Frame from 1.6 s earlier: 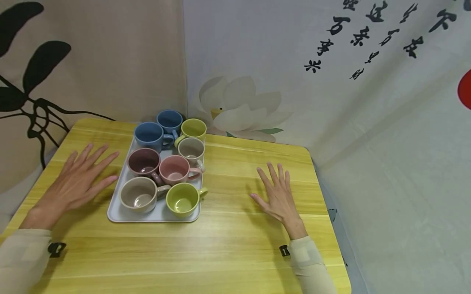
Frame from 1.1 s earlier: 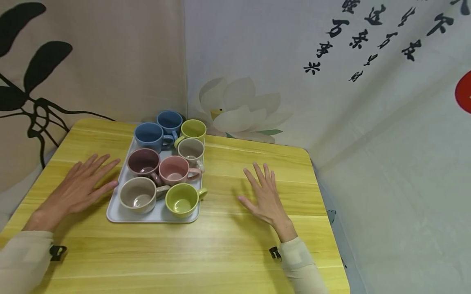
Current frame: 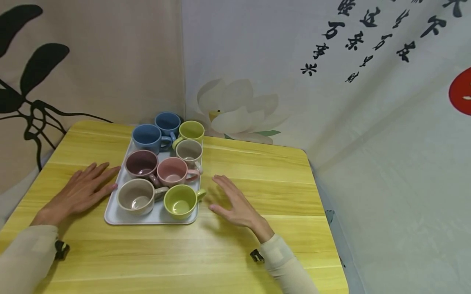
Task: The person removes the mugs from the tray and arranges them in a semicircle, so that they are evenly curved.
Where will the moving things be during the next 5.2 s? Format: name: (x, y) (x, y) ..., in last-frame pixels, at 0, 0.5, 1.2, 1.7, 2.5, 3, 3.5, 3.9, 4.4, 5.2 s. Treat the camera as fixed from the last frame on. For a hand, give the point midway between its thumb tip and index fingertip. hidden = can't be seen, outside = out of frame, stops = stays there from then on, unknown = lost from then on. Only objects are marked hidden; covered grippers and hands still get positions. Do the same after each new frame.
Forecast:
yellow-green mug: (180, 202) (180, 202) (180, 202) (182, 204) (183, 204) (184, 205) (194, 201) (208, 196) (226, 189) (253, 175)
right hand: (208, 190) (200, 194) (196, 198) (197, 201) (197, 208) (200, 211) (208, 210) (220, 206) (234, 203) (253, 194)

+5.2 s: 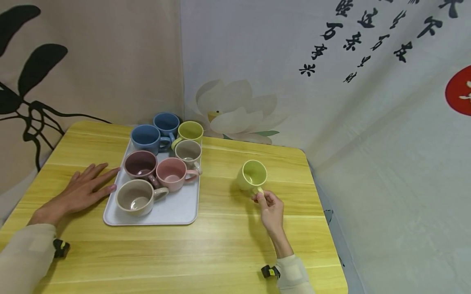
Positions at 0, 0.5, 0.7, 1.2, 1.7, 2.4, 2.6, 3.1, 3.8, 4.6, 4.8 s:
yellow-green mug: (252, 175) (267, 174) (275, 175) (293, 180) (311, 190) (322, 201) stops
right hand: (252, 194) (262, 193) (267, 193) (282, 195) (292, 201) (297, 205) (297, 205) (296, 204) (294, 205) (301, 206) (304, 205)

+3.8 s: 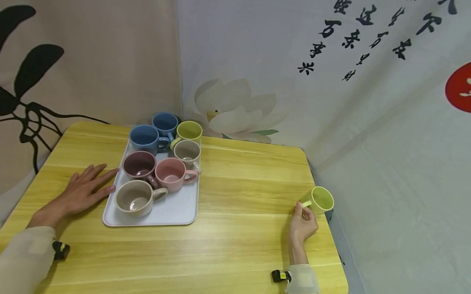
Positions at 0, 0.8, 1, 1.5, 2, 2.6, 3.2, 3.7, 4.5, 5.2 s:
right hand: (294, 204) (300, 205) (304, 204) (285, 193) (249, 183) (221, 178) (205, 173) (196, 169) (192, 170) (197, 171)

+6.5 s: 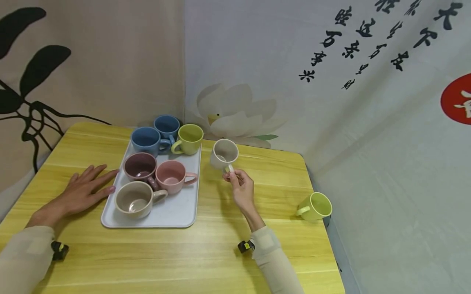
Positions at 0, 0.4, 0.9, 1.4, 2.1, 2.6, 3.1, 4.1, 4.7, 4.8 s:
small light gray mug: (224, 154) (236, 155) (249, 156) (260, 159) (272, 161) (278, 163) (284, 166) (302, 176) (306, 180) (306, 181)
right hand: (224, 173) (234, 173) (244, 175) (255, 177) (263, 178) (267, 178) (271, 180) (284, 185) stops

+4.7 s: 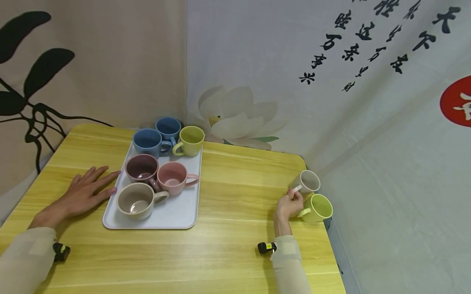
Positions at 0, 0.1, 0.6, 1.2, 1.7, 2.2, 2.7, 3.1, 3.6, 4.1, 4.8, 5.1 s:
right hand: (287, 189) (288, 189) (290, 191) (289, 194) (289, 191) (288, 187) (254, 179) (230, 177) (204, 182) (192, 181) (189, 184) (190, 187)

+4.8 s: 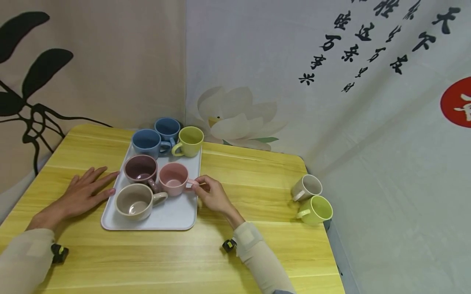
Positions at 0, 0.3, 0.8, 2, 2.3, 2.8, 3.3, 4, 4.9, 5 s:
pink mug: (174, 179) (174, 179) (177, 178) (189, 172) (197, 169) (214, 167) (232, 164) (256, 162) (277, 165) (279, 165)
right hand: (188, 185) (189, 188) (189, 193) (198, 189) (204, 187) (219, 185) (234, 183) (252, 180) (269, 180) (270, 180)

